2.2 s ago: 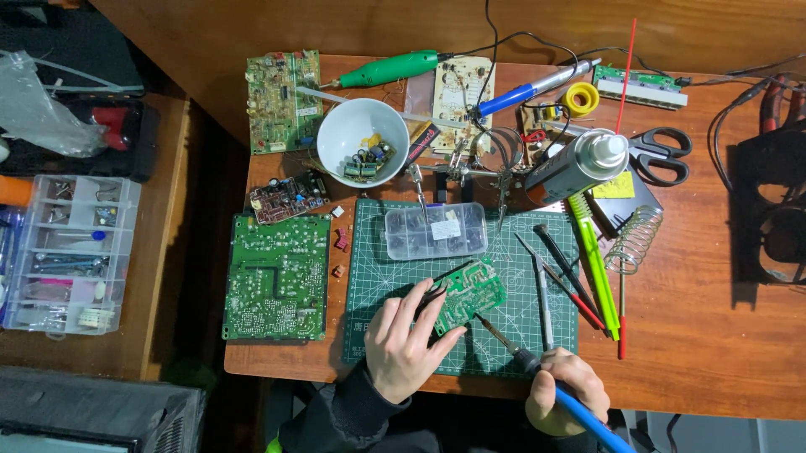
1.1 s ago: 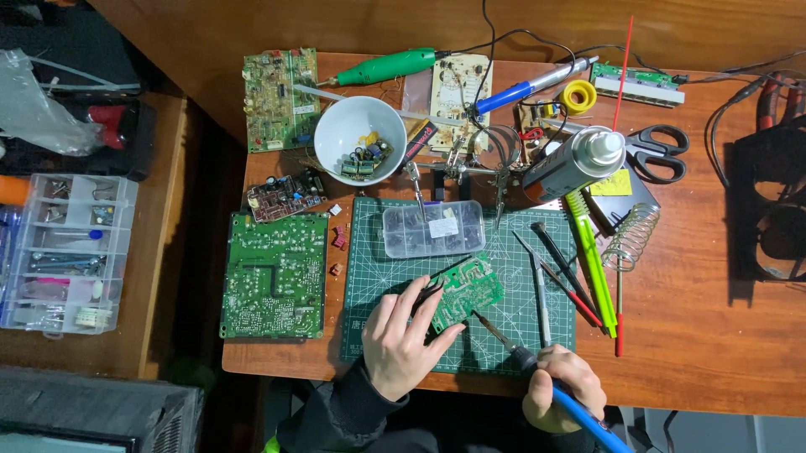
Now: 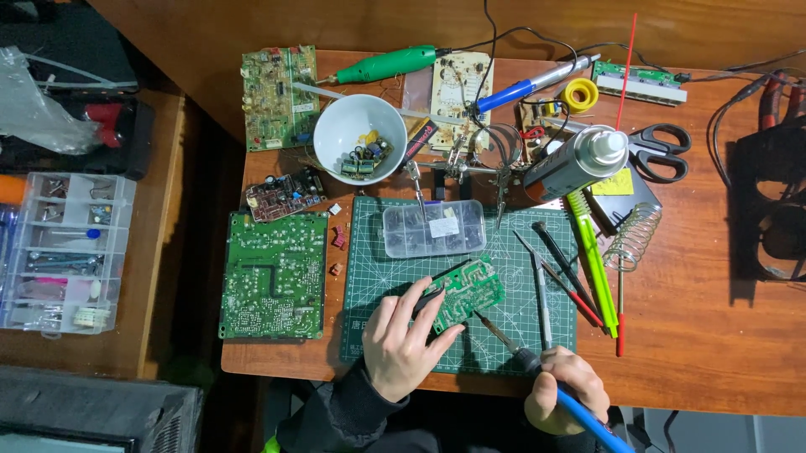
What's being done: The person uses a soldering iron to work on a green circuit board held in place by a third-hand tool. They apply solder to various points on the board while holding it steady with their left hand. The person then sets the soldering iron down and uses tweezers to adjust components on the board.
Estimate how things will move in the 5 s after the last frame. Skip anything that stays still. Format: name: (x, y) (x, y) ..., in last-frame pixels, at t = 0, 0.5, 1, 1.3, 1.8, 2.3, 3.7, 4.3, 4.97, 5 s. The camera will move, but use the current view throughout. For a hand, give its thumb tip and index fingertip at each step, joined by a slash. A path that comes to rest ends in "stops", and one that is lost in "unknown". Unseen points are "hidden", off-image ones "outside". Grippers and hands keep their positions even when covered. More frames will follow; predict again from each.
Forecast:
blue-handled soldering iron: (554, 386) (555, 387) (553, 387) (554, 387) (553, 387) (551, 387) (553, 385) (556, 393) (600, 399) (598, 399)
right hand: (546, 375)/(549, 371) (546, 375)/(549, 374) (542, 374)/(545, 372) (545, 376)/(548, 373) (543, 377)/(546, 374) (540, 379)/(545, 373) (542, 374)/(546, 369) (551, 381)/(554, 378) (596, 385)/(599, 385) (595, 386)/(597, 384)

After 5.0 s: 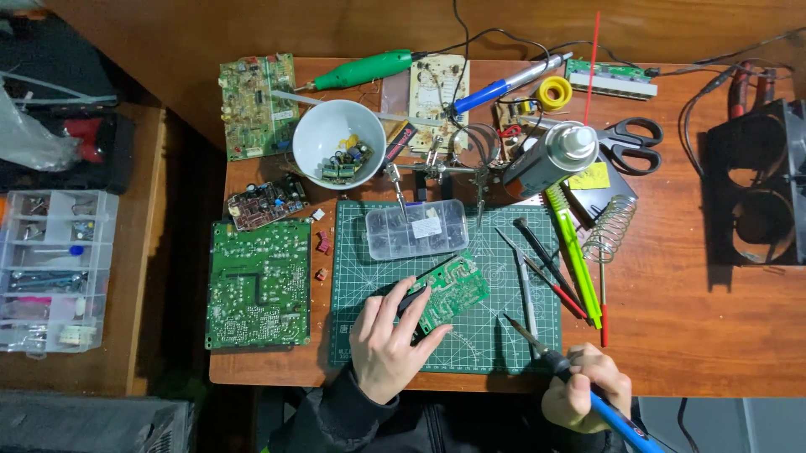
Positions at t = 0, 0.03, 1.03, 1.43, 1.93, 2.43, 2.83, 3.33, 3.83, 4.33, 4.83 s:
blue-handled soldering iron: (584, 389) (583, 389) (576, 385) (560, 388) (547, 385) (538, 383) (538, 385) (529, 387) stops
right hand: (580, 375)/(583, 375) (578, 377)/(581, 375) (565, 369)/(567, 369) (552, 378)/(553, 378) (536, 374)/(539, 370) (527, 374)/(533, 369) (529, 374)/(533, 372) (519, 377)/(520, 375) stops

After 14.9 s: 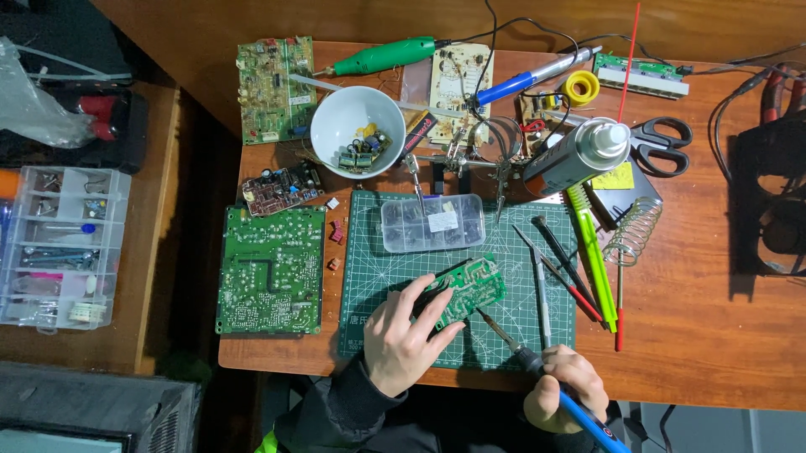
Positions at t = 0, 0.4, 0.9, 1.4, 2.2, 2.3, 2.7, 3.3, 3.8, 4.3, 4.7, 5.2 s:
blue-handled soldering iron: (557, 388) (556, 387) (555, 382) (560, 383) (559, 387) (564, 387) (567, 361) (565, 381) (563, 382) (559, 383) (551, 384) (557, 387)
right hand: (548, 377)/(549, 373) (548, 377)/(550, 372) (547, 372)/(550, 367) (552, 372)/(558, 370) (552, 376)/(555, 374) (557, 380)/(559, 368) (543, 351)/(564, 346) (545, 363)/(553, 357) (543, 362)/(551, 359) (543, 367)/(551, 366) (534, 367)/(540, 363) (540, 374)/(548, 368)

